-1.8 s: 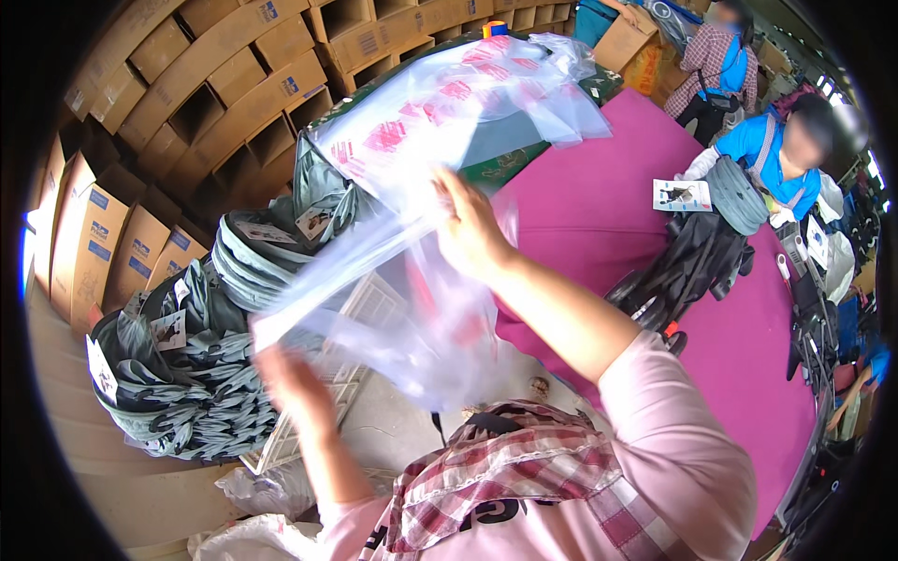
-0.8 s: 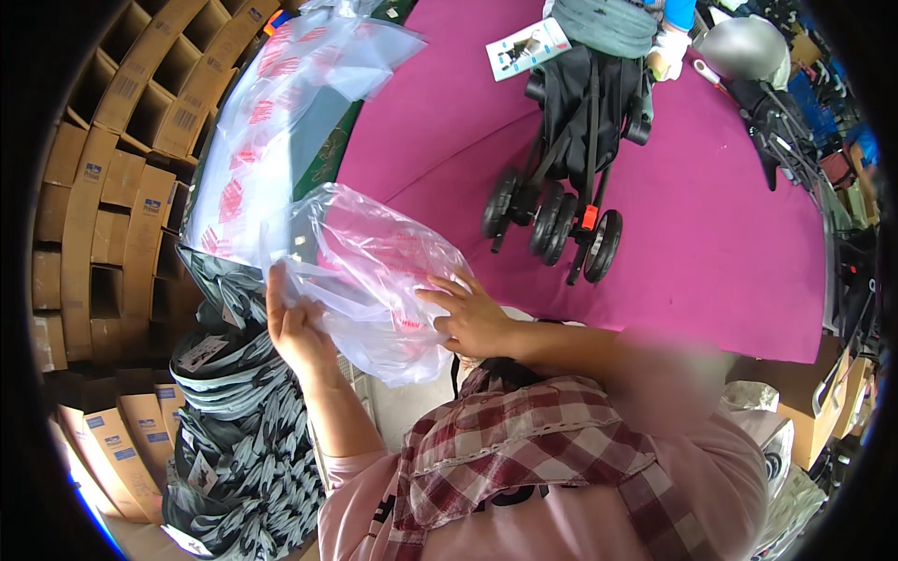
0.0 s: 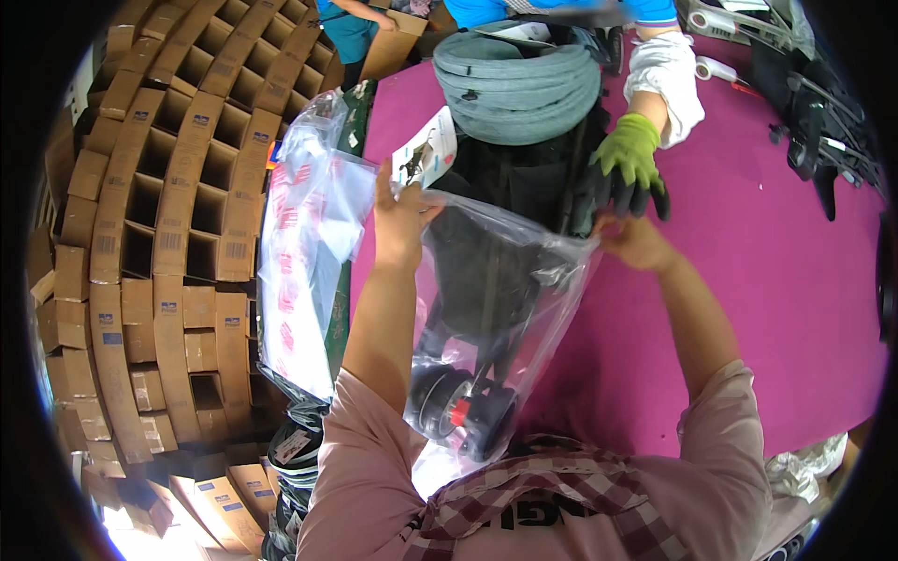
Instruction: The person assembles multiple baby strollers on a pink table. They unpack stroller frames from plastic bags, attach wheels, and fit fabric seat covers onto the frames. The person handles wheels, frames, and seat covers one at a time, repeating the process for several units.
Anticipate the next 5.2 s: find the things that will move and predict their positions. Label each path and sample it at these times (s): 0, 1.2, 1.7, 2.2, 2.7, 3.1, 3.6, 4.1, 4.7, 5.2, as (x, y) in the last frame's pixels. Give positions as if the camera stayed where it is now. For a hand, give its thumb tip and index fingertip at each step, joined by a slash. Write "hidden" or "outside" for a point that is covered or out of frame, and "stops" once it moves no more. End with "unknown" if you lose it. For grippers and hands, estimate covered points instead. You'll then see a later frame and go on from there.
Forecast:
clear plastic bag: (491, 316) (500, 323) (513, 271) (436, 247) stops
grey fabric stroller canopy: (302, 442) (302, 442) (302, 442) (302, 442) (302, 456) (320, 455) (218, 401) (454, 270) (630, 426) (605, 337)
left hand: (413, 198)/(388, 174) (357, 403)/(346, 385) (359, 403)/(347, 386) (358, 380)/(344, 364) (300, 447)/(283, 462) (327, 464)/(330, 478) (237, 416)/(221, 426) (380, 418)/(381, 423) (497, 418)/(507, 377) (578, 387)/(571, 370)
right hand: (600, 238)/(599, 231) (666, 215)/(667, 225) (643, 236)/(644, 223) (620, 355)/(621, 362) (461, 365)/(477, 368) (487, 401)/(504, 398) (491, 413)/(500, 411) (672, 428)/(628, 381) (673, 476)/(719, 456) (701, 344)/(710, 321)

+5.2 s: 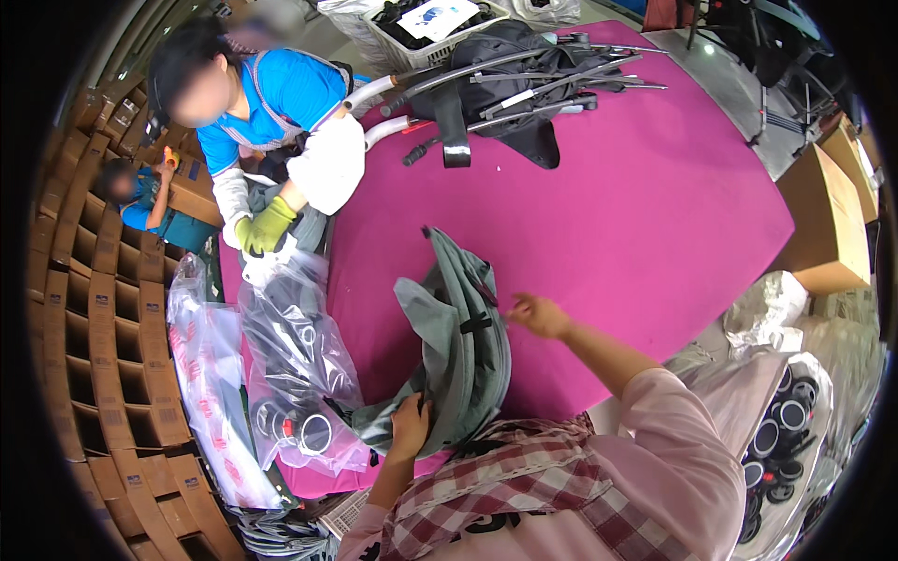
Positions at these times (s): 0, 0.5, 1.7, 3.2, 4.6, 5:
grey fabric stroller canopy: (449, 358) (467, 368) (451, 400) (461, 365) (456, 389) (468, 374)
black folded stroller frame: (505, 91) (505, 91) (501, 281) (514, 247) (522, 258) (506, 241)
left hand: (431, 403)/(423, 394) (451, 409)/(443, 407) (430, 459)/(420, 462) (499, 234)/(488, 206) (391, 441)/(383, 448) (411, 437)/(388, 435)
right hand: (508, 318)/(518, 296) (478, 175)/(485, 165) (383, 183)/(389, 154) (507, 317)/(491, 270) (475, 347)/(485, 322) (494, 236)/(504, 219)

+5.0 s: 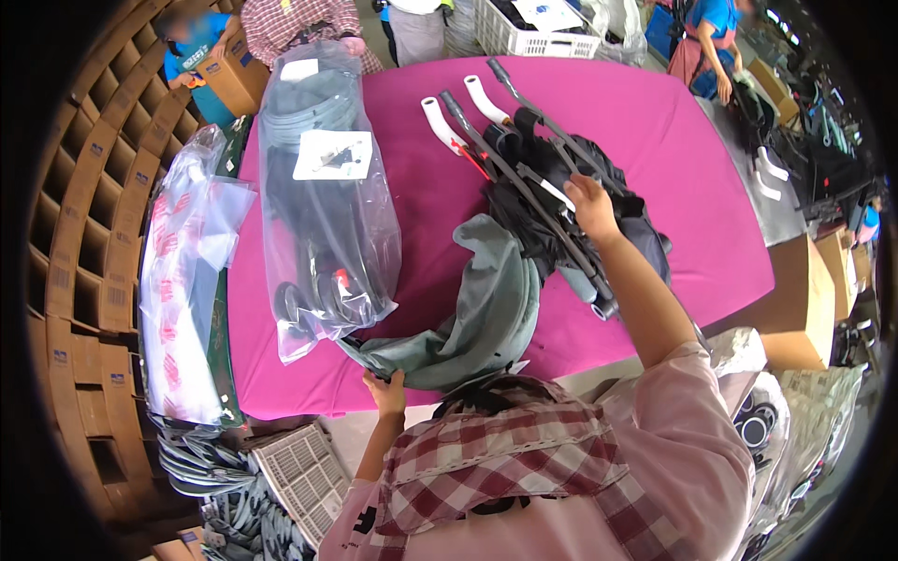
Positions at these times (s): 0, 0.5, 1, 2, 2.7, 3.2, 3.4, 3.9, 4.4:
grey fabric stroller canopy: (477, 320) (476, 326) (465, 318) (522, 330) (535, 193) (374, 98) stops
black folded stroller frame: (568, 196) (540, 193) (632, 177) (632, 177) (632, 177) (632, 177) (608, 224) (467, 227) (467, 227)
left hand: (400, 371)/(371, 365) (394, 388)/(364, 384) (382, 368)/(357, 374) (376, 358)/(339, 314) (492, 196)/(480, 165) (492, 184)/(469, 161) (439, 276)/(426, 252) (615, 405)/(661, 387) outside
right hand: (564, 186)/(570, 180) (521, 98)/(511, 116) (501, 273)/(513, 250) (636, 339)/(662, 288) (573, 150)/(558, 129) (680, 241)/(680, 247) (670, 316)/(669, 337) (505, 326)/(505, 326) (636, 426)/(638, 421)

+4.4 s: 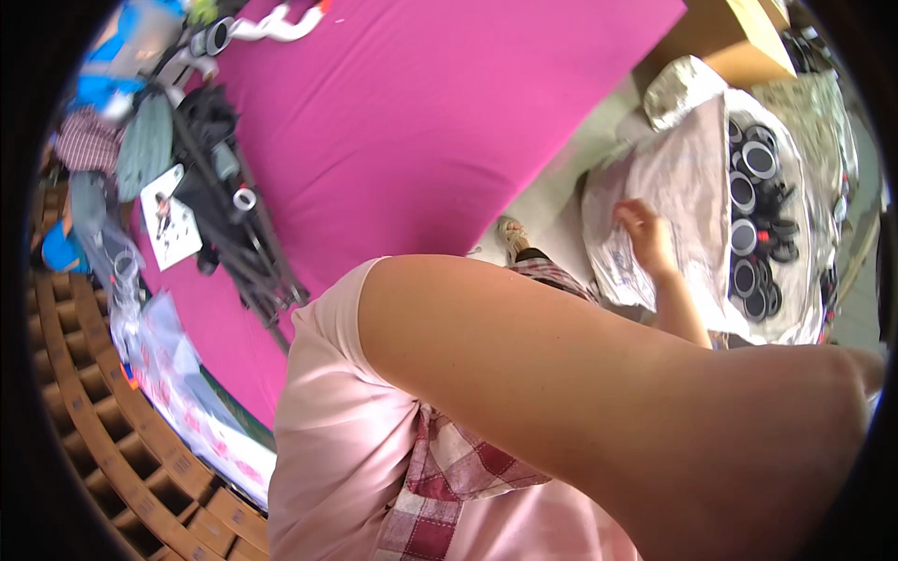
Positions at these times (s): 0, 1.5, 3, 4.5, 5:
black folded stroller frame: (224, 189) (224, 189) (224, 189) (225, 221) (223, 228)
black double wheel assembly: hidden (672, 157) (327, 295) (361, 298) (330, 328)
black double wheel assembly: hidden hidden (310, 267) (315, 288) (315, 288)
clear plastic bag: hidden hidden (206, 403) (206, 403) (208, 379)
left hand: (765, 460)/(808, 459) (653, 182)/(675, 138) (328, 343)/(310, 342) (249, 400)/(232, 404) (264, 381)/(252, 377)
right hand: (617, 213)/(617, 205) (681, 142)/(685, 118) (346, 328)/(327, 313) (314, 310)/(296, 298) (288, 323)/(271, 316)

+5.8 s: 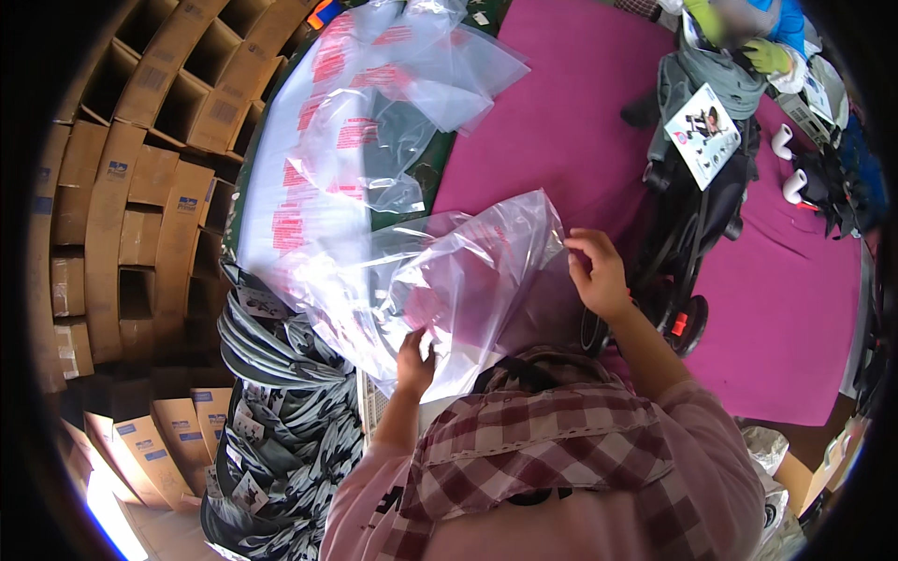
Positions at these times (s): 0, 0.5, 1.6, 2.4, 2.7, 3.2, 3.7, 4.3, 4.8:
clear plastic bag: (428, 280) (456, 274) (375, 431) (399, 439) (404, 438) (465, 402) (504, 414) (315, 499) (419, 428)
left hand: (433, 351)/(426, 329) (497, 283)/(495, 277) (478, 491)/(462, 475) (511, 463)/(490, 432) (520, 465)/(493, 446) (404, 446)/(394, 449) (473, 467)/(482, 457) (412, 525)/(415, 519) (385, 472)/(356, 446)
right hand: (577, 255)/(574, 241) (639, 273)/(644, 250) (459, 464)/(473, 460) (511, 482)/(512, 450) (510, 474)/(509, 457) (610, 319)/(618, 317) (547, 313)/(549, 306) (420, 462)/(396, 454) (455, 491)/(458, 464)

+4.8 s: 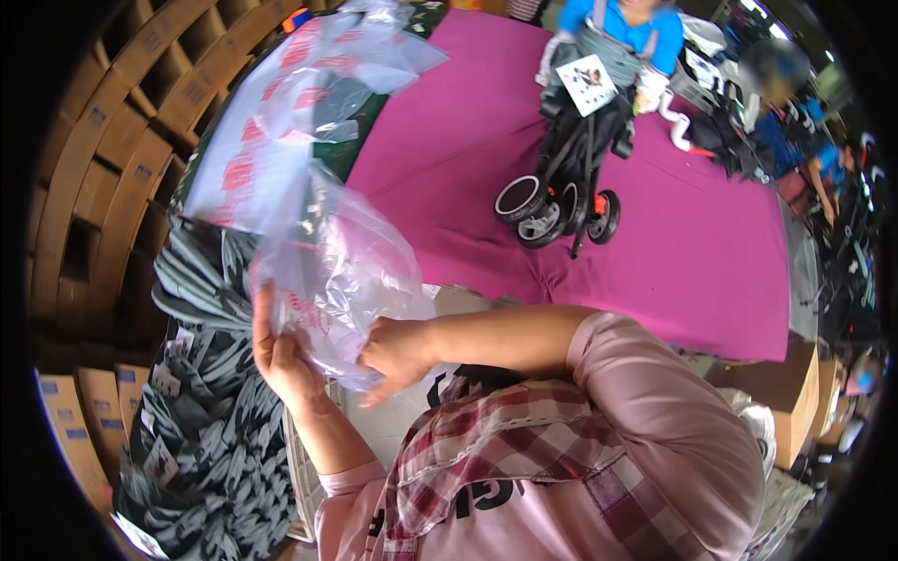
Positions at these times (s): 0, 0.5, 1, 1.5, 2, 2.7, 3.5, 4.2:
black folded stroller frame: (578, 140) (578, 140) (586, 140) (587, 120) stops
black double wheel assembly: (528, 208) (528, 208) (533, 210) (546, 156) stops
black double wheel assembly: (589, 213) (589, 213) (583, 216) (600, 187) stops
clear plastic bag: (337, 273) (460, 239) (505, 239) (490, 242) (373, 312) (514, 226) (587, 128) (537, 173)
left hand: (294, 337)/(269, 291) (453, 256)/(441, 208) (491, 233)/(482, 202) (491, 220)/(469, 196) (341, 422)/(303, 386) (463, 169)/(456, 135) (560, 91)/(555, 73) (426, 173)/(428, 152)
right hand: (372, 385)/(376, 359) (510, 317)/(505, 298) (580, 240)/(588, 238) (605, 201)/(611, 195) (304, 240)/(298, 210) (567, 296)/(559, 281) (619, 175)/(617, 178) (615, 179)/(611, 188)

